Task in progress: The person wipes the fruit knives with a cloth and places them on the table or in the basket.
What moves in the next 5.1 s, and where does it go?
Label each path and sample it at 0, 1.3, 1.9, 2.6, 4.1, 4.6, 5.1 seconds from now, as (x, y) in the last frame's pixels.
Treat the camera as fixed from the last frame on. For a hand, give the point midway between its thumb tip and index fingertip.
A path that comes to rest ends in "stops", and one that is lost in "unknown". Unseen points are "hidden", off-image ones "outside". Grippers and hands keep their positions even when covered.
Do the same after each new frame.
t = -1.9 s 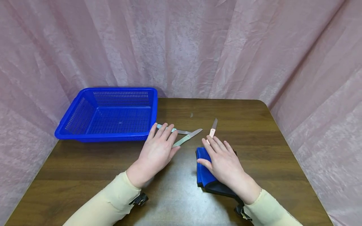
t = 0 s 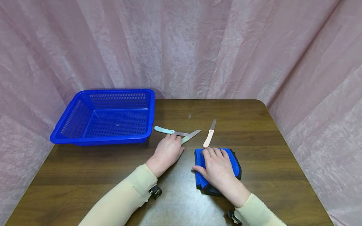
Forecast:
green-handled fruit knife: (186, 139) (186, 139) (185, 138) (183, 138) (171, 133) stops
blue cloth with black edging: (215, 171) (216, 171) (216, 171) (215, 171) (204, 148) (198, 144) (195, 143)
left hand: (180, 144) (179, 142) (176, 139) (174, 140) (164, 138) stops
right hand: (196, 159) (200, 159) (201, 159) (203, 155) (193, 132) (186, 130) (181, 130)

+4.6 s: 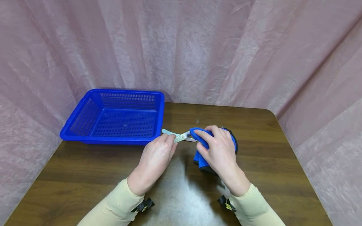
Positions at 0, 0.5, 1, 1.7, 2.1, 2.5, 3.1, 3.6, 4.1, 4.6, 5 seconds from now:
blue cloth with black edging: (210, 151) (206, 151) (206, 150) (210, 150) (212, 150) (216, 150) (218, 150) (209, 151) (205, 151) (206, 151) (209, 151)
right hand: (196, 135) (191, 136) (191, 137) (196, 134) (199, 132) (203, 130) (206, 129) (195, 133) (190, 136) (191, 135) (195, 134)

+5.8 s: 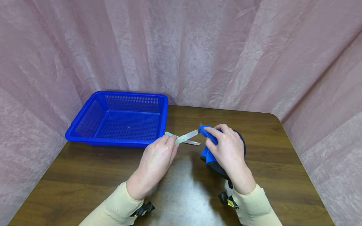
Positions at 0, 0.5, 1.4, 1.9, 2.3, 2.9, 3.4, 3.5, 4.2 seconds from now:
blue cloth with black edging: (218, 153) (220, 152) (210, 154) stops
right hand: (206, 132) (209, 131) (195, 137) (194, 138) (195, 138) (196, 137) (195, 137) (195, 137) (192, 139)

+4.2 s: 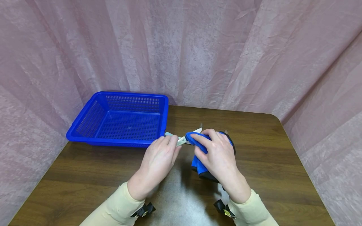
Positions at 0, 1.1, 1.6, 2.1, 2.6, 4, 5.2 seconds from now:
blue cloth with black edging: (208, 154) (213, 153) (216, 152) (218, 152) (221, 152) (209, 157) (214, 155)
right hand: (192, 140) (200, 136) (203, 134) (207, 133) (210, 132) (192, 142) (200, 137)

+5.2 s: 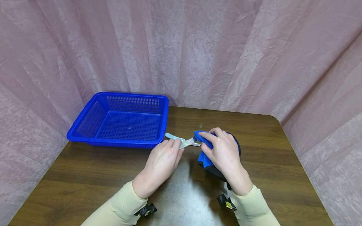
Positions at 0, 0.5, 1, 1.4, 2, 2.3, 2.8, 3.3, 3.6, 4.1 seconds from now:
green-handled fruit knife: (184, 144) (184, 144) (184, 143) (182, 141) (172, 134) (165, 130) (155, 126) (145, 122) (140, 119) hidden
blue cloth with black edging: (214, 155) (217, 154) (220, 154) (222, 155) (217, 154) (213, 155) (207, 155) (205, 156) (206, 156) hidden
left hand: (179, 148) (179, 147) (178, 147) (176, 145) (166, 138) (159, 134) (150, 129) (140, 124) (135, 122) unknown
right hand: (200, 137) (204, 135) (209, 134) (210, 134) (203, 135) (197, 137) (190, 139) stops

